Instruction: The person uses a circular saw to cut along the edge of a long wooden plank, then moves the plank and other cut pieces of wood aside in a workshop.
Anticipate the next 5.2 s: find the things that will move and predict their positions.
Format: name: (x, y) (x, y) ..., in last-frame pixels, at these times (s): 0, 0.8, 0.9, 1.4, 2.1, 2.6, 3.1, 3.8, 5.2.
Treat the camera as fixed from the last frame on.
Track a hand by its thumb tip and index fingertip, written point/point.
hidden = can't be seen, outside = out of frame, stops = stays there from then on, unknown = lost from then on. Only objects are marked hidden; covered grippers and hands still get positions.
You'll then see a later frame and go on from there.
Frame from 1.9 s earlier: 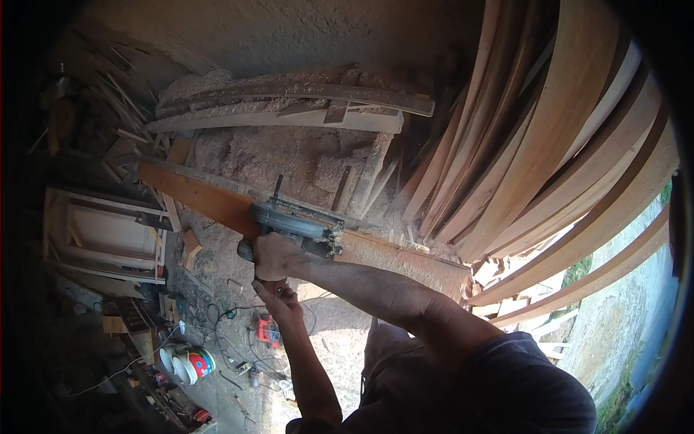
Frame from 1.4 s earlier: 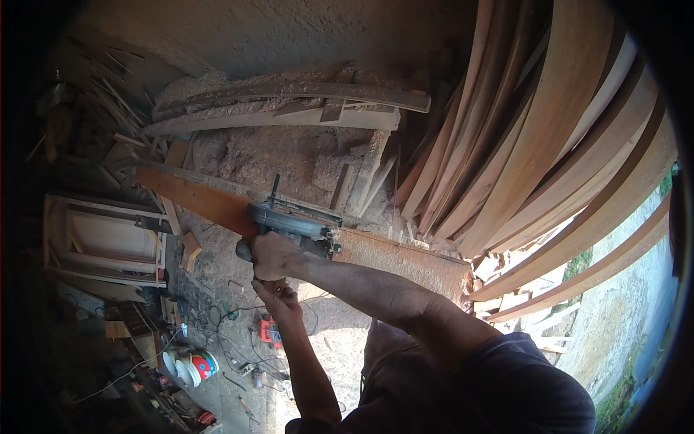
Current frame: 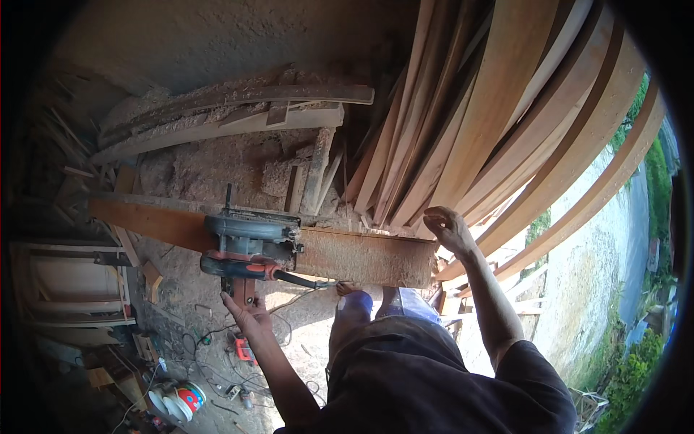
circular saw: (249, 245) (233, 261) (240, 257) (235, 250) (234, 250) (300, 242) (409, 213) (388, 237) (389, 267)
long orange-brown wooden plank: (309, 250) (310, 242) (308, 240) (156, 251) (170, 241) (237, 251) stops
left hand: (220, 295)/(233, 282) (213, 304)/(225, 289) (216, 304)/(228, 291) (234, 287)/(251, 275) (200, 229)/(209, 229) (195, 281)/(205, 264) (395, 266)/(358, 245) (382, 274)/(376, 258) (344, 271)/(330, 247)
right hand: (423, 220)/(423, 215) (422, 244)/(422, 237) (414, 235)/(413, 220) (246, 271)/(233, 244) (257, 273)/(256, 260) (351, 285)/(340, 268) (414, 279)/(409, 249) (390, 309)/(382, 296) (433, 315)/(425, 330)

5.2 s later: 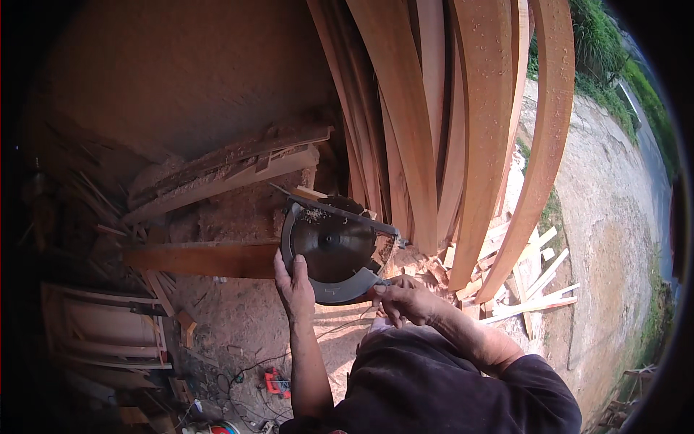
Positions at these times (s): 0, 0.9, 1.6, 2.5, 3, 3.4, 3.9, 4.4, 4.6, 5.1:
left hand: (298, 257)/(289, 243) (290, 261)/(281, 249) (288, 261)/(278, 250) (296, 262)/(284, 248) (297, 262)/(283, 250) (323, 263)/(292, 244) (383, 279)/(377, 254) (376, 280)/(372, 279) stops
right hand: (377, 287)/(379, 305) (372, 299)/(375, 293) (370, 293)/(376, 306) (395, 269)/(381, 272) (391, 275)/(383, 276) (394, 274)/(381, 276) (402, 284)/(401, 275) (387, 303)/(394, 290) (385, 303)/(388, 285) (387, 287)/(381, 303)

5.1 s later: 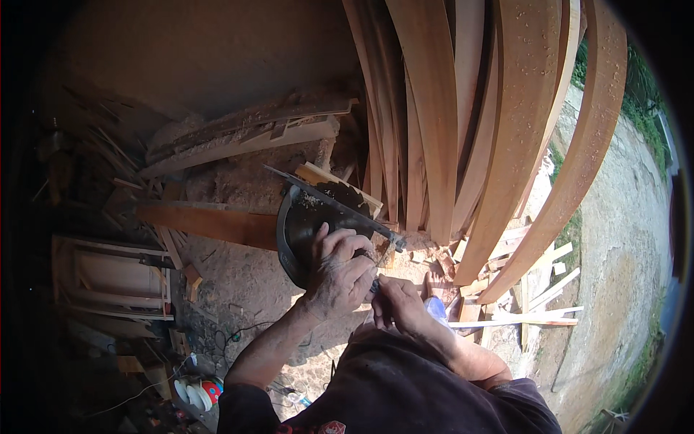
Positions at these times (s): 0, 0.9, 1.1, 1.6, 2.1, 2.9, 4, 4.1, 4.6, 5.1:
circular saw: (321, 226) (324, 236) (325, 236) (323, 238) (332, 234) (410, 217) (422, 248) (422, 247) (416, 254) (415, 254)
left hand: (372, 270)/(368, 269) (285, 228)/(278, 215) (282, 229)/(280, 220) (279, 231)/(278, 222) (291, 228)/(296, 218) (270, 172)/(271, 156) (368, 270)/(349, 245) (366, 269)/(348, 244) (363, 272)/(350, 246) (364, 275)/(351, 246)
right hand: (380, 283)/(372, 297) (368, 297)/(382, 279) (385, 290)/(384, 275) (362, 291)/(373, 290) (361, 310)/(368, 298) (443, 246)/(433, 215) (453, 269)/(440, 252) (453, 270)/(440, 252) (442, 284)/(434, 267) (444, 281)/(435, 266)

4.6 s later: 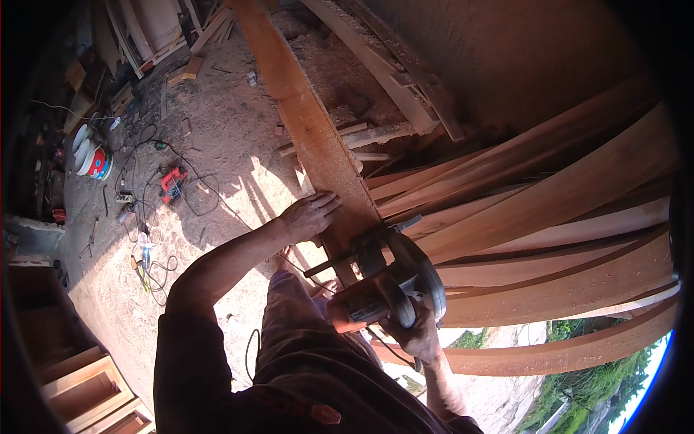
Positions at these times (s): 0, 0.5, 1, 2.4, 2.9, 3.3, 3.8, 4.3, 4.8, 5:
circular saw: (388, 282) (387, 281) (378, 262) (354, 215) (344, 199) (335, 181) (328, 166) (315, 145) (306, 126) (304, 118)
left hand: (321, 234)/(339, 208) (318, 236)/(338, 208) (313, 220)/(334, 195) (293, 188)/(309, 148) (289, 172)/(305, 140) (256, 167)/(255, 169) (282, 185)/(288, 200) (272, 159)/(279, 180) (264, 137)/(270, 157) (261, 131)/(267, 150)
right hand: (381, 322)/(387, 304) (382, 321)/(389, 305) (376, 302)/(382, 285) (349, 243)/(355, 226) (339, 223)/(345, 212) (331, 205)/(336, 193) (320, 183)/(322, 170) (310, 158)/(314, 153) (299, 138)/(304, 135) (296, 130)/(302, 128)

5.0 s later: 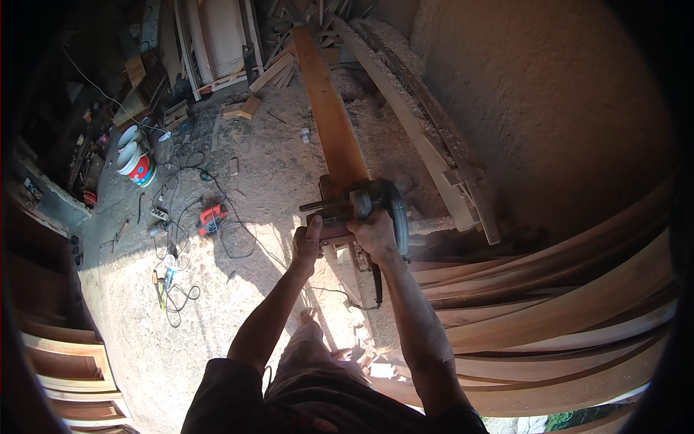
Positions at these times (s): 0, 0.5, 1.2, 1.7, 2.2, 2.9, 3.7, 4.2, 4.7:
circular saw: (360, 212) (353, 193) (348, 176) (344, 163) (342, 150) (338, 138) (335, 128) (330, 119) (327, 108)
left hand: (318, 215)/(319, 232) (314, 194)/(317, 212) (310, 177)/(313, 195) (306, 162)/(313, 183) (304, 151)/(309, 169) (302, 140)/(306, 158) (300, 129)/(304, 145) (298, 119)/(301, 138) (314, 161)/(323, 167)
right hand: (352, 224)/(357, 222) (346, 199)/(350, 196) (343, 182)/(346, 180) (338, 166)/(342, 169) (334, 153)/(339, 155) (331, 142)/(334, 142) (329, 131)/(332, 130) (324, 120)/(329, 122) (322, 111)/(326, 114)

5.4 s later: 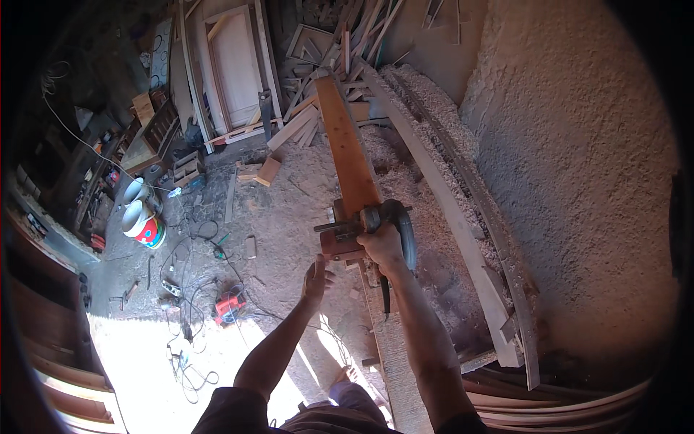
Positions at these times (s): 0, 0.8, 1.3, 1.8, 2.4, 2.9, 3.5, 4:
circular saw: (368, 232) (362, 209) (358, 197) (354, 184) (352, 171) (349, 160) (346, 148) (343, 140)
left hand: (320, 257)/(331, 268) (325, 209)/(334, 229) (322, 197)/(333, 216) (321, 185)/(331, 204) (319, 172)/(329, 191) (318, 161)/(325, 179) (317, 149)/(324, 166) (315, 141)/(323, 158)
right hand: (363, 237)/(365, 236) (356, 214)/(359, 215) (353, 202)/(354, 199) (351, 191)/(353, 189) (347, 174)/(350, 174) (343, 162)/(346, 161) (340, 149)/(344, 151) (338, 141)/(342, 141)

